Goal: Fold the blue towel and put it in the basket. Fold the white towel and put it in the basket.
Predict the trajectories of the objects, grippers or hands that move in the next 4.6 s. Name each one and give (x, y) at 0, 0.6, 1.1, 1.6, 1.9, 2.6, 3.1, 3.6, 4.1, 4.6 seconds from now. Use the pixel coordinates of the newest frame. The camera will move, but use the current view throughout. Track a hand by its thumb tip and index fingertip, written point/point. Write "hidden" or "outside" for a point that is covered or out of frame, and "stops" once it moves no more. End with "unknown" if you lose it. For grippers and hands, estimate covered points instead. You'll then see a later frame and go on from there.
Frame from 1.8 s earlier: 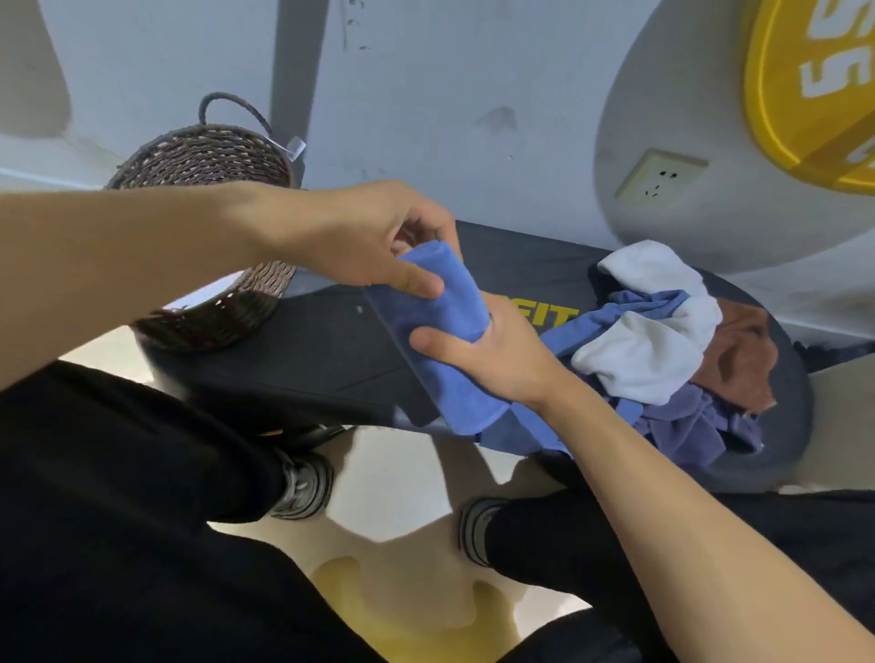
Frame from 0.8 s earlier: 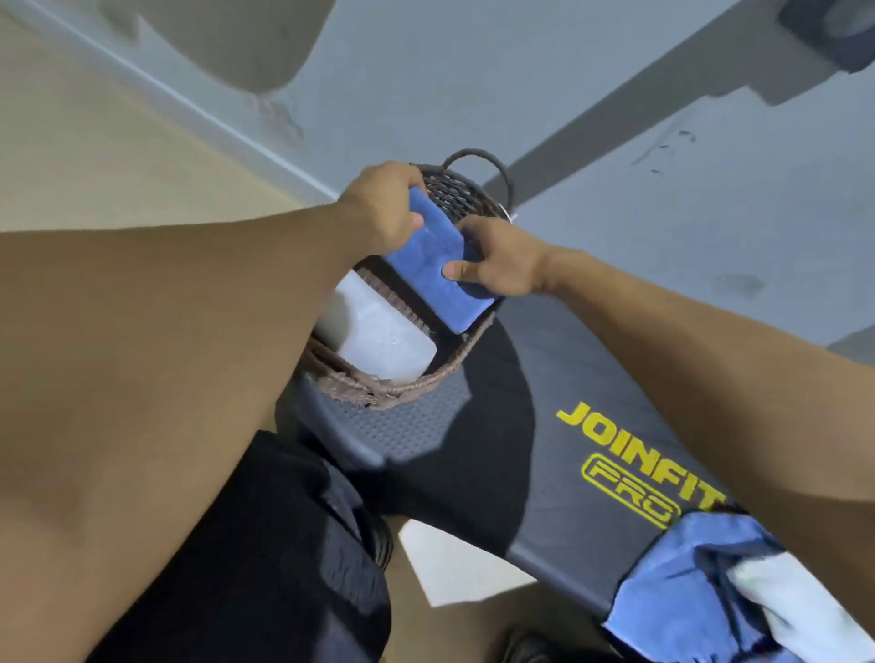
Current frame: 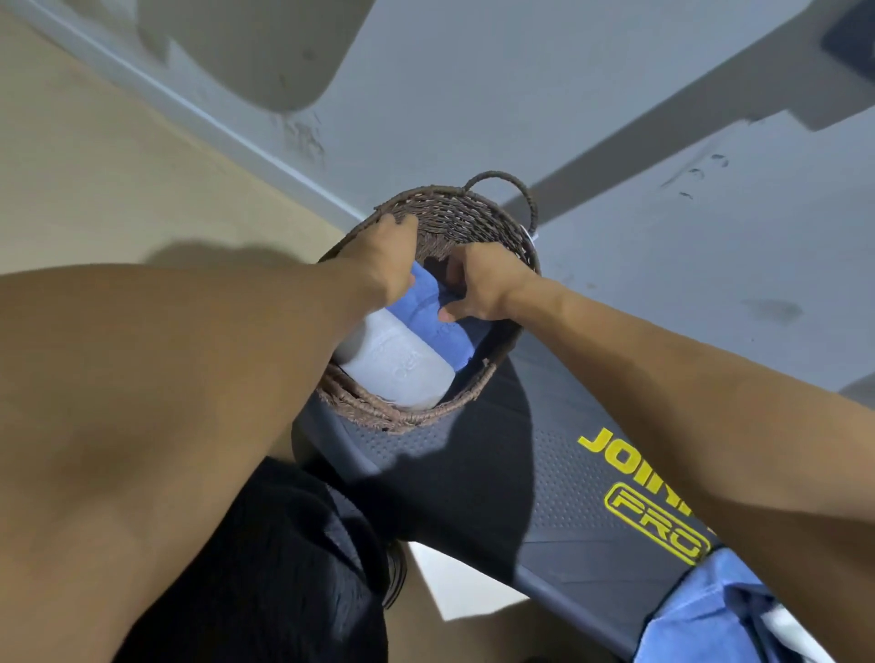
folded blue towel: (429, 317) (450, 316) stops
white towel: (796, 633) (796, 633) (796, 633) (835, 628) (859, 634) (742, 563) (661, 517) (618, 507) (638, 517) (628, 520)
crumpled blue towel: (711, 612) (711, 612) (711, 612) (711, 612) outside outside outside (703, 620) outside (766, 654)
left hand: (405, 268)/(405, 234) (457, 291)/(463, 283) (812, 618)/(800, 622) outside/(815, 609) outside (760, 538)/(730, 537) (735, 487)/(719, 459) (643, 530)/(664, 498) (721, 500)/(694, 484) (704, 529)/(707, 505)
right hand: (439, 319)/(453, 287) (520, 326)/(527, 300) outside outside outside (820, 557)/(824, 567) (747, 528)/(754, 518) (689, 604)/(683, 557) outside (736, 649)/(725, 583)

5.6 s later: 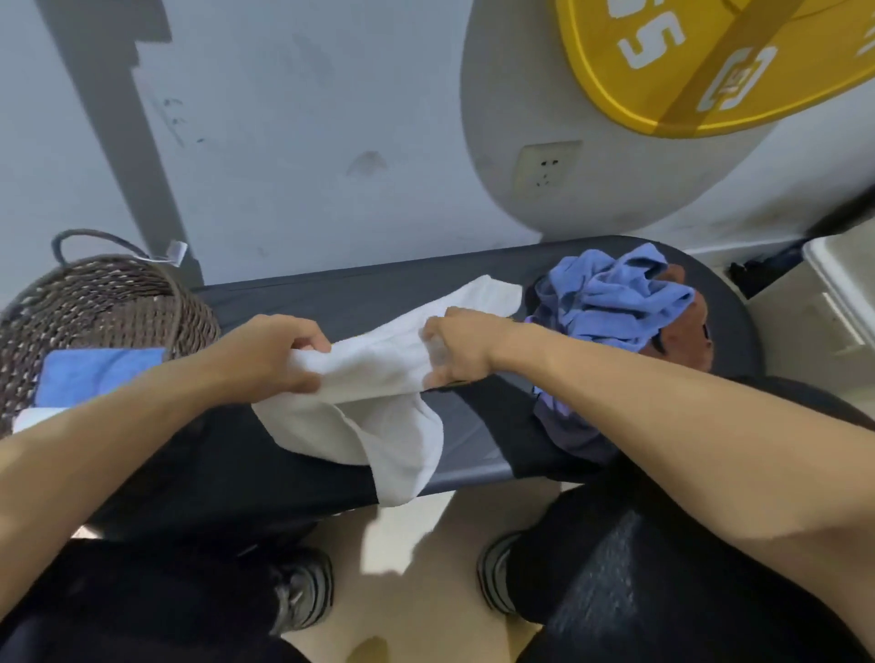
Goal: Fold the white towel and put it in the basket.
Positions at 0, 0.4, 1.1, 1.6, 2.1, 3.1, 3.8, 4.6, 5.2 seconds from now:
white towel: (376, 390) (351, 407) (320, 410) (343, 370) (336, 386) (383, 395) (327, 386) (398, 357) (397, 342)
left hand: (319, 382)/(331, 358) (288, 396)/(283, 386) (349, 290)/(325, 332) (303, 276)/(248, 315) (334, 287)/(343, 318) (315, 418)/(293, 422) (323, 341)/(319, 354) (316, 343)/(317, 348) (362, 356)/(334, 337)
right hand: (423, 379)/(430, 338) (417, 360)/(428, 360) (353, 372)/(354, 316) (394, 228)/(419, 266) (340, 267)/(354, 297) (469, 289)/(474, 261) (333, 373)/(351, 373) (458, 322)/(461, 318) (422, 339)/(427, 313)

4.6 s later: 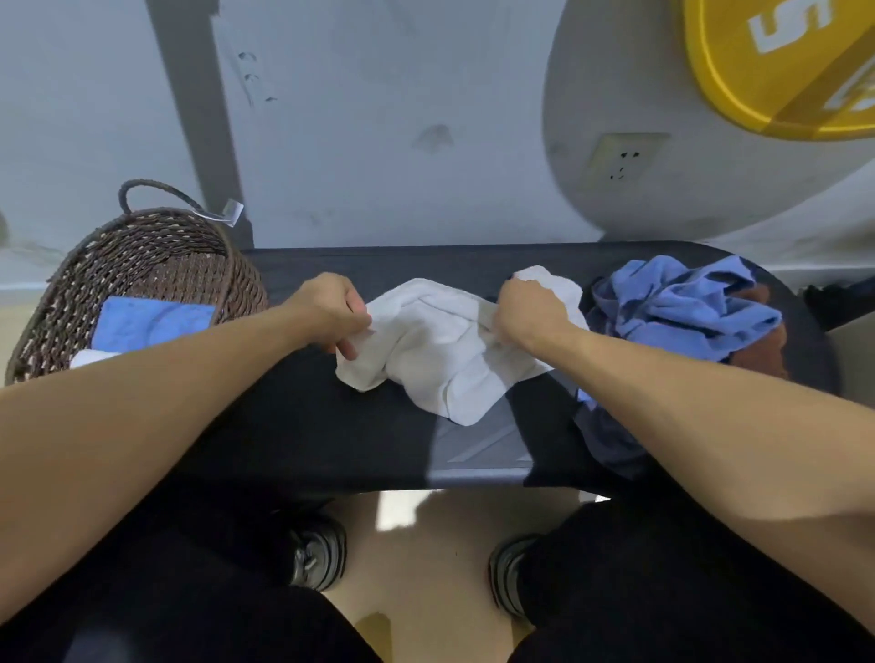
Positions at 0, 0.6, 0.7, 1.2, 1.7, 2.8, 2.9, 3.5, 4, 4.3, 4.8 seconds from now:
white towel: (440, 344) (440, 329) (439, 330) (431, 325) (439, 316) (432, 293) (437, 288) (439, 327) (441, 348) (435, 366) (414, 371)
left hand: (360, 321)/(360, 326) (403, 338)/(376, 315) (402, 298)/(380, 296) (332, 257)/(321, 246) (435, 409)/(429, 391) (500, 379)/(480, 348) (496, 356)/(475, 345) (479, 295)/(466, 301) (442, 429)/(427, 407) (391, 465)/(380, 474) (336, 370)/(327, 381)
right hand: (506, 317)/(511, 312) (466, 329)/(474, 303) (471, 329)/(474, 312) (477, 333)/(479, 319) (471, 409)/(483, 366) (486, 329)/(496, 322) (494, 311)/(498, 306) (488, 318)/(479, 313) (535, 286)/(522, 318) (508, 386)/(538, 419) (500, 405)/(488, 384)

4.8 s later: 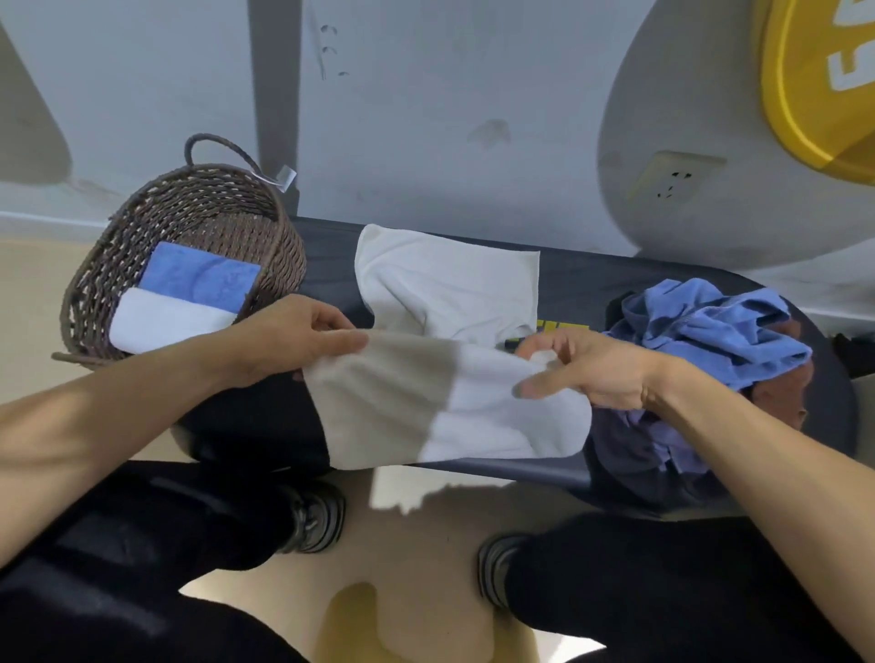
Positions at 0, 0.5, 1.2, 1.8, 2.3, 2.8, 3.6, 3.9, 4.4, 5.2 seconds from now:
white towel: (444, 353) (446, 349) (450, 370) (434, 365) (425, 349) (413, 344) (392, 344) (396, 334) (406, 341) (420, 363)
left hand: (370, 340)/(359, 350) (363, 451)/(343, 439) (365, 444)/(354, 447) (357, 411)/(349, 418) (347, 416)/(338, 411) (332, 402)/(301, 393) (303, 392)/(286, 400) (306, 406)/(284, 387) (298, 398)/(293, 406) (316, 375)/(295, 369)
right hand: (523, 396)/(514, 375) (520, 446)/(534, 425) (550, 417)/(561, 406) (413, 301)/(432, 304) (375, 282)/(409, 297) (383, 246)/(386, 248) (369, 240)/(385, 254) (439, 288)/(455, 299) (423, 415)/(440, 427) (513, 375)/(530, 406)

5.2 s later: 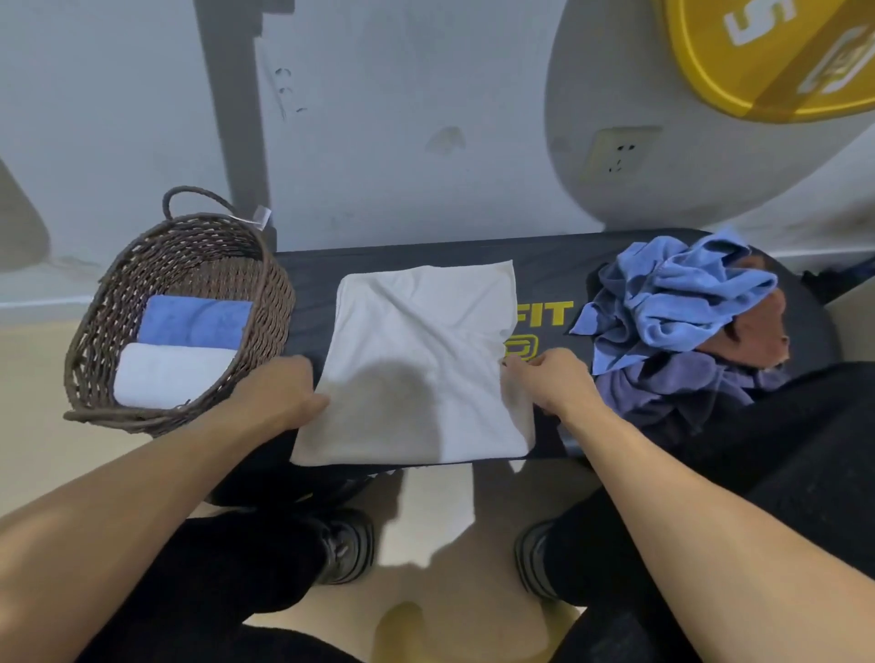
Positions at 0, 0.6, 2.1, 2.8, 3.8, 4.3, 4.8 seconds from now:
white towel: (421, 362) (421, 369) (421, 366) (416, 358) (394, 358) (391, 362) (408, 361)
left hand: (323, 394)/(302, 391) (364, 303)/(355, 291) (338, 278)/(342, 280) (394, 254)/(401, 251) (399, 297)/(406, 295) (394, 298)/(389, 300) (402, 288)/(411, 266)
right hand: (511, 357)/(533, 383) (500, 297)/(506, 302) (488, 266)/(500, 267) (483, 255)/(503, 269) (453, 371)/(453, 383) (480, 368)/(488, 372) (536, 400)/(541, 392)

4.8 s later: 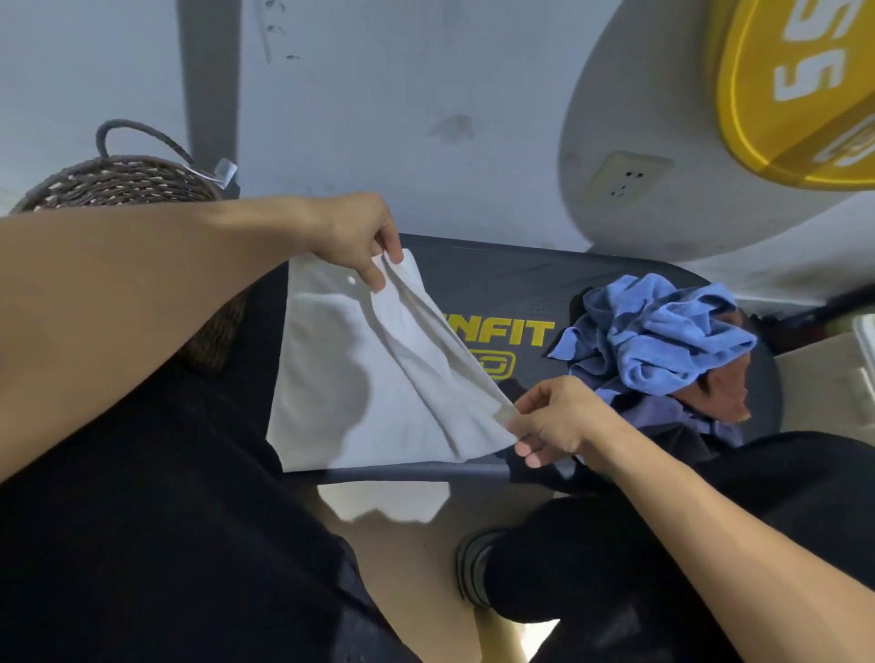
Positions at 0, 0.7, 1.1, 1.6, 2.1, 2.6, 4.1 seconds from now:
white towel: (380, 369) (397, 367) (420, 377) (434, 400) (426, 389) (419, 386) (424, 372)
left hand: (383, 287)/(396, 263) (445, 248)/(445, 259) (475, 265)/(463, 263) (515, 294)/(507, 290) (379, 291)/(369, 276) (335, 276)/(328, 277) (369, 341)/(373, 300)
right hand: (510, 428)/(517, 420) (508, 431)/(532, 460) (522, 441)/(531, 454) (556, 490)/(550, 488) (531, 305)/(530, 311) (517, 287)/(521, 293) (471, 337)/(494, 289)

